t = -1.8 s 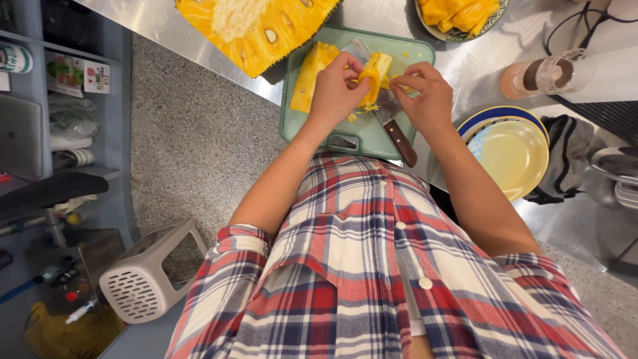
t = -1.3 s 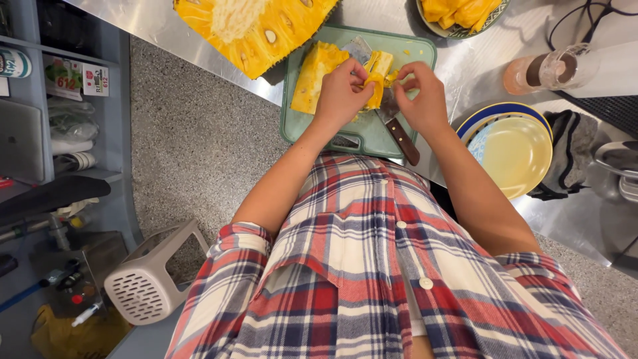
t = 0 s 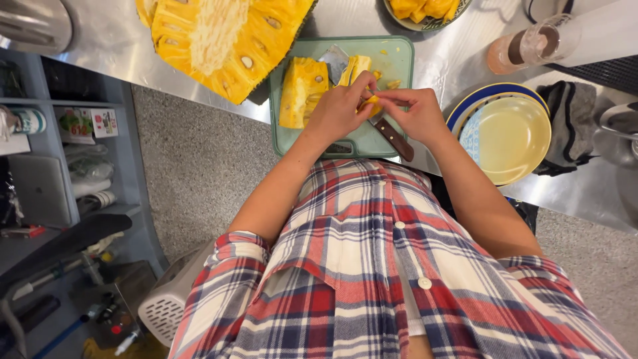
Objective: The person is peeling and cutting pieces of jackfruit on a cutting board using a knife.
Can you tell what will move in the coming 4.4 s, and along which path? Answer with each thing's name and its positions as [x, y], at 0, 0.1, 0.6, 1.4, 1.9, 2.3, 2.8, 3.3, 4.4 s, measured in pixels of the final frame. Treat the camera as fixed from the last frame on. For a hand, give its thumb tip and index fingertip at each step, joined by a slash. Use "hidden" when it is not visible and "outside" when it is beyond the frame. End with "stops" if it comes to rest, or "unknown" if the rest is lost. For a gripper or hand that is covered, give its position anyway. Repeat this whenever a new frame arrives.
jackfruit chunk: [303, 91] [303, 91] [303, 91] [303, 91] [317, 87] [320, 99] [323, 99] [322, 97] [323, 94]
small piece of jackfruit flesh: [373, 101] [380, 99] outside hidden hidden hidden hidden hidden hidden
left hand: [373, 105]/[370, 86] [380, 101]/[377, 80] outside outside [309, 113]/[276, 98] [308, 127]/[281, 103] [298, 139]/[280, 101] [303, 129]/[282, 95] [315, 125]/[280, 90]
right hand: [382, 105]/[379, 95] [394, 97]/[390, 92] [415, 93]/[416, 88] [418, 76]/[422, 57] [325, 87]/[318, 57] [309, 96]/[308, 70] [307, 144]/[299, 93] [310, 138]/[289, 103] [312, 88]/[316, 81]

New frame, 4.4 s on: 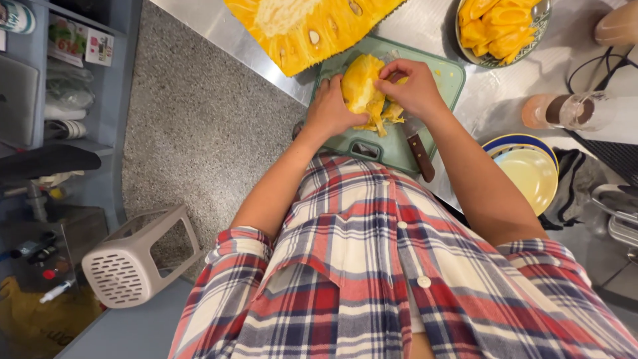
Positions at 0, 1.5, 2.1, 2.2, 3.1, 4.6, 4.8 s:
jackfruit chunk: [363, 90] [366, 105] [382, 88] [382, 88] [384, 88] [393, 87] [394, 85]
left hand: [366, 120]/[340, 77] [362, 137]/[346, 88] [375, 118]/[363, 63] [374, 116]/[363, 65] [379, 114]/[368, 67] [383, 118]/[375, 62] [387, 116]/[374, 59]
right hand: [377, 85]/[382, 79] [372, 115]/[375, 74] [410, 76]/[399, 58] [410, 76]/[399, 59] [406, 88]/[423, 50] [419, 77]/[432, 32] [391, 106]/[404, 63]

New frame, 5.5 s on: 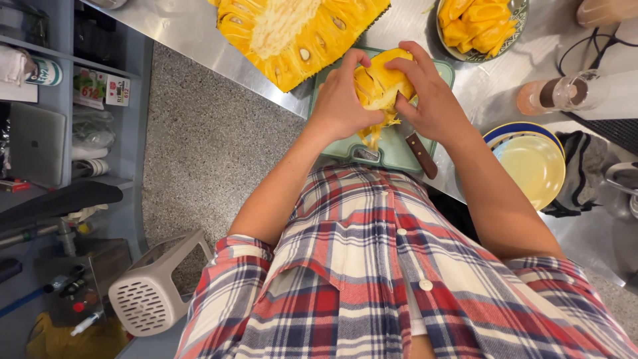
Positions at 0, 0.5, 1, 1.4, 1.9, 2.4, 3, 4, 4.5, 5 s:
jackfruit chunk: [384, 83] [384, 85] [377, 92] [378, 104] [378, 106] [368, 114] [362, 115] [358, 78] [378, 68] [340, 64]
yellow jackfruit pod: hidden hidden hidden hidden hidden [402, 116] [392, 113] [433, 64] [469, 67] [429, 71]
left hand: [382, 115]/[366, 64] [371, 116]/[361, 62] [359, 121]/[349, 67] [358, 129]/[355, 78] [350, 126]/[347, 75] [356, 139]/[360, 85] [359, 141]/[354, 92] [366, 99]/[335, 59] [377, 94]/[358, 44] [420, 85]/[434, 37]
right hand: [399, 100]/[392, 67] [402, 76]/[412, 41] [406, 88]/[396, 82] [406, 103]/[399, 91] [429, 100]/[398, 85] [393, 113]/[386, 106] [387, 104]/[383, 107] [432, 44]/[415, 47] [483, 64]/[484, 37] [424, 73]/[431, 44]

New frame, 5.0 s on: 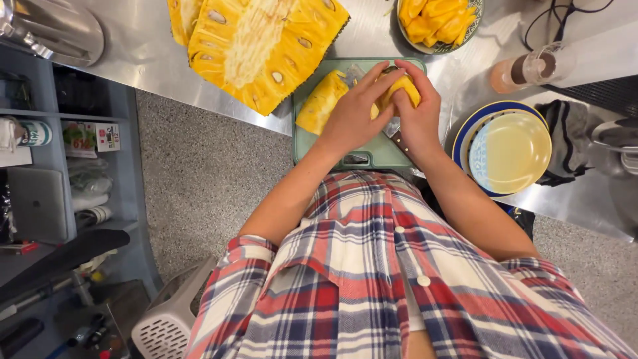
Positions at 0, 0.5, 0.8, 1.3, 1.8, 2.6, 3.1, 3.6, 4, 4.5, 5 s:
yellow jackfruit pod: [402, 93] [398, 106] [395, 97] [396, 101] [398, 100] [396, 94] [387, 94] [421, 81] [457, 57] [527, 61] [451, 92]
jackfruit rind scrap with fibres: hidden hidden hidden hidden [377, 102] [375, 93] [371, 96] [374, 103] [390, 107] [381, 84] hidden
left hand: [395, 107]/[399, 63] [385, 102]/[395, 85] [382, 98]/[385, 88] [370, 96]/[380, 93] [386, 112]/[384, 97] [379, 100]/[377, 86] [373, 101]/[370, 92] [374, 99]/[371, 98] [389, 118]/[378, 117] [384, 92]/[376, 90] [416, 87]/[409, 64]
right hand: [398, 94]/[399, 67] [390, 105]/[405, 83] [384, 95]/[391, 86] [388, 99]/[387, 98] [391, 106]/[392, 92] [385, 98]/[396, 84] [377, 103]/[387, 81] [433, 65]/[429, 57] [469, 48]/[478, 34] [552, 56]/[560, 39] [464, 96]/[473, 63]

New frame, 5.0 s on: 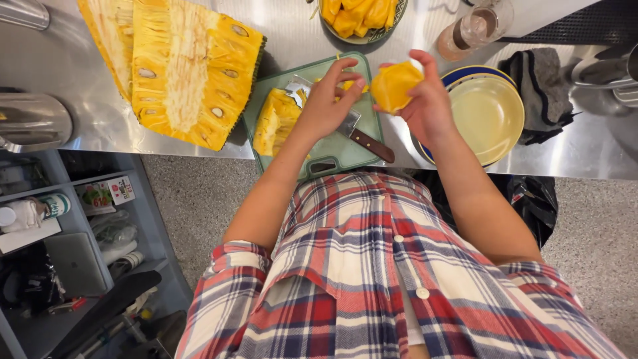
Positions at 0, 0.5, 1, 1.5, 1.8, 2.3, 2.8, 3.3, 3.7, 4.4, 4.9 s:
yellow jackfruit pod: [396, 86] [330, 91] [325, 108] [329, 119] [335, 113] [341, 100] [320, 97] [311, 92] [314, 89] [303, 99] [315, 104]
left hand: [362, 87]/[352, 65] [330, 98]/[322, 77] [334, 118]/[320, 92] [333, 125]/[330, 100] [334, 118]/[333, 95] [335, 103]/[334, 81] [341, 98]/[311, 83] [319, 88]/[300, 79] [319, 80]/[300, 80] [307, 101]/[299, 79] [329, 103]/[315, 88]
right hand: [407, 88]/[411, 51] [347, 106]/[353, 119] [336, 109]/[329, 91] [349, 110]/[336, 99] [355, 112]/[337, 95] [356, 92]/[344, 83] [337, 114]/[332, 89] [335, 115]/[330, 104] [329, 123]/[329, 112] [317, 117]/[310, 89] [328, 112]/[321, 90]

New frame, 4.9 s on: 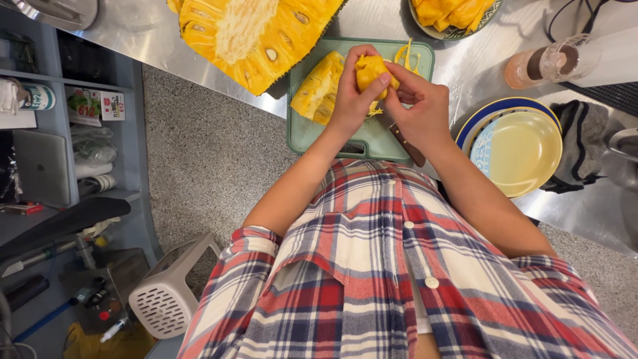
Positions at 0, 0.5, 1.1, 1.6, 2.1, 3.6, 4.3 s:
wooden-handled knife: [387, 118] [387, 118] [387, 118] [387, 118] [387, 108] [387, 67] [388, 69]
yellow jackfruit pod: [372, 75] [383, 80] [341, 74] [334, 76] [336, 68] [357, 51] [355, 42]
stringy piece of jackfruit flesh: hidden hidden [421, 72] [412, 69] [375, 78] stops
left hand: [386, 78]/[376, 58] [385, 97]/[380, 47] [345, 68]/[357, 55] [334, 74]/[343, 78] [332, 66]/[342, 67] [355, 63]/[366, 65] [351, 52]/[351, 29]
right hand: [385, 87]/[386, 61] [388, 92]/[390, 72] [427, 70]/[418, 61] [419, 69]/[420, 60] [393, 145]/[401, 106] [396, 123]/[403, 103] [395, 121]/[402, 99]

